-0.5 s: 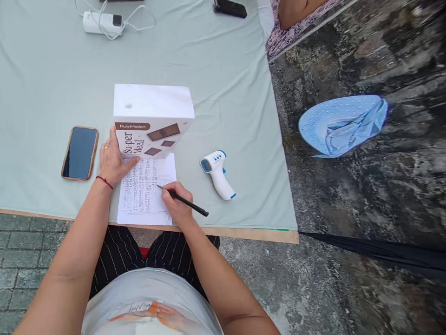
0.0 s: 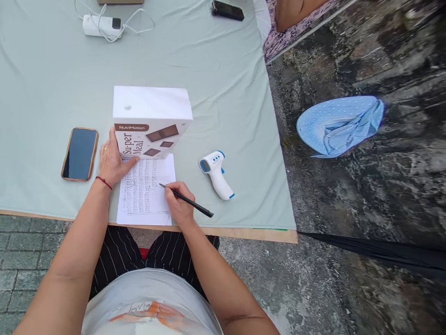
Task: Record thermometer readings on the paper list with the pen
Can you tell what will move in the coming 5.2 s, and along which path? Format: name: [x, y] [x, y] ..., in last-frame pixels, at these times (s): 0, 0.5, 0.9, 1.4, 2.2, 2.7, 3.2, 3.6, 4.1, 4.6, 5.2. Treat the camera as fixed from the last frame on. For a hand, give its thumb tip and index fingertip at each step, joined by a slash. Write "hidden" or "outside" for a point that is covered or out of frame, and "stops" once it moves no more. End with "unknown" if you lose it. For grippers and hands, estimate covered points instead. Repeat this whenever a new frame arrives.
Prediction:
black pen: [187, 200] [179, 191] [178, 179] [175, 178] [173, 197] stops
white and blue infrared thermometer: [216, 173] [216, 173] [216, 173] [216, 173] [212, 168] [200, 148] [159, 120] [160, 122] [162, 121] [167, 139] [205, 173]
white Super Meal box: [151, 123] [144, 122] [139, 122] [139, 126] [146, 127] [145, 127] [143, 127] stops
right hand: [168, 189]/[167, 191] [177, 180]/[170, 167] [182, 174]/[174, 159] [168, 175]/[167, 162] [190, 176]/[195, 164] [190, 161]/[191, 157] [151, 141]/[154, 129] [153, 141]/[161, 125] [153, 140]/[161, 128] [157, 155]/[153, 154] [186, 181]/[184, 173]

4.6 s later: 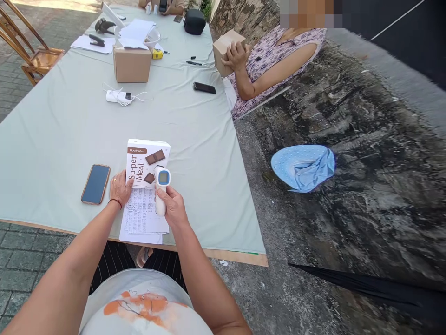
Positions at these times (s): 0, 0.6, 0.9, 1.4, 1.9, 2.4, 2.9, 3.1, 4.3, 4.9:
black pen: [168, 220] [168, 220] [168, 220] [172, 201] [176, 198] [164, 188] [179, 195] [183, 209] [179, 211] [177, 211]
white and blue infrared thermometer: [162, 186] [185, 204] [196, 203] [197, 208] stops
white Super Meal box: [147, 164] [148, 163] [149, 165] [152, 169] [147, 164] [135, 160] [151, 168] [150, 167] [160, 164] [160, 164]
left hand: [132, 178]/[129, 171] [132, 177]/[128, 170] [134, 178]/[129, 170] [137, 187]/[132, 171] [136, 179]/[127, 167] [131, 178]/[125, 168] [140, 183]/[131, 170] [141, 183]/[134, 171] [151, 207]/[135, 182] [152, 205]/[135, 182]
right hand: [157, 189]/[154, 187] [178, 208]/[177, 202] [190, 205]/[198, 199] [171, 202]/[169, 194] [172, 191]/[169, 187] [162, 187]/[161, 183] [174, 186]/[173, 180] [177, 199]/[175, 193] [164, 203]/[165, 205] [163, 207]/[164, 210]

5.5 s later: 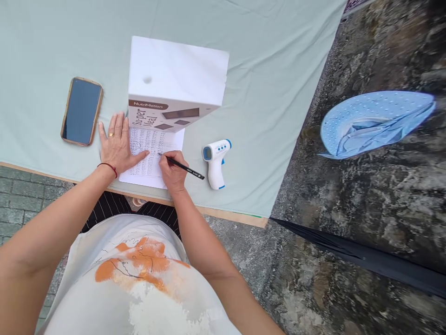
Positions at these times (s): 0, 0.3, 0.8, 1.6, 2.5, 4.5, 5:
white and blue infrared thermometer: [216, 162] [216, 162] [216, 162] [216, 162] [216, 162] [173, 141] [168, 136]
right hand: [163, 155]/[163, 159] [162, 155]/[162, 159] [164, 155]/[163, 159] [165, 155]/[164, 159] [166, 155]/[167, 159] [165, 148]/[160, 144] [163, 140]/[160, 143]

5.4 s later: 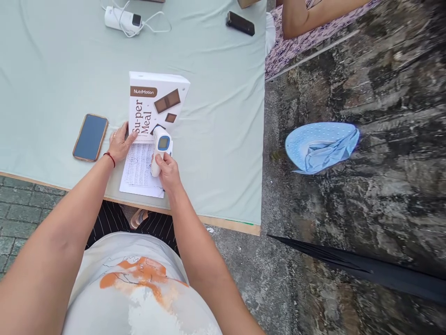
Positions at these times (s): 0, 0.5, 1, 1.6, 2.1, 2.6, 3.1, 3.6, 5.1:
black pen: hidden hidden [166, 171] [170, 170] [180, 180] [179, 180] [174, 180] stops
white and blue infrared thermometer: [161, 149] [168, 165] [198, 173] stops
right hand: [155, 154]/[153, 159] [162, 173]/[162, 167] [189, 178]/[198, 174] [168, 167]/[171, 158] [174, 178]/[177, 166] [162, 170]/[162, 171] [158, 172]/[157, 174] stops

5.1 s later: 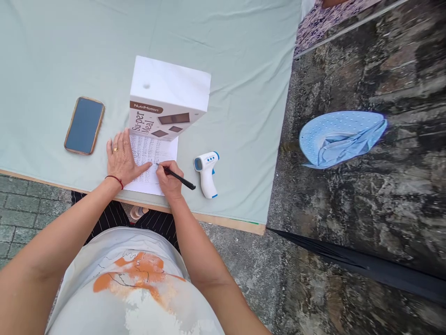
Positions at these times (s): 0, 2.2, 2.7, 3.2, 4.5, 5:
black pen: [176, 176] [191, 170] stops
white and blue infrared thermometer: [206, 173] [199, 156] [164, 138] [163, 135] [210, 156] [207, 158]
white Super Meal box: [167, 99] [162, 87] [159, 86] [158, 86] [158, 82] [156, 92]
left hand: [153, 163]/[129, 129] [134, 112]/[129, 104] [133, 114]/[131, 108] [138, 120]/[130, 110] [130, 117]/[120, 100] [132, 119]/[125, 106]
right hand: [161, 166]/[160, 168] [189, 161]/[187, 162] [157, 139]/[155, 145] [158, 139]/[156, 145] [198, 163]/[202, 158] [195, 163]/[202, 157]

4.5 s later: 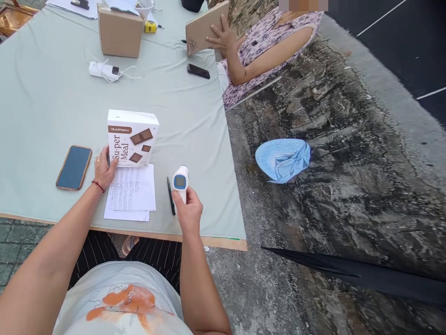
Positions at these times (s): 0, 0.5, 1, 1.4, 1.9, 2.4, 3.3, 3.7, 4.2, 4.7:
black pen: [171, 195] [171, 195] [164, 203] [164, 201] [161, 201] stops
left hand: [118, 158]/[110, 146] [119, 159]/[114, 150] [121, 186]/[117, 173] [127, 196]/[122, 181] [131, 199]/[124, 183] stops
right hand: [174, 191]/[178, 186] [176, 191]/[181, 186] [167, 197]/[159, 190] [154, 198]/[149, 194] [146, 196]/[147, 197] stops

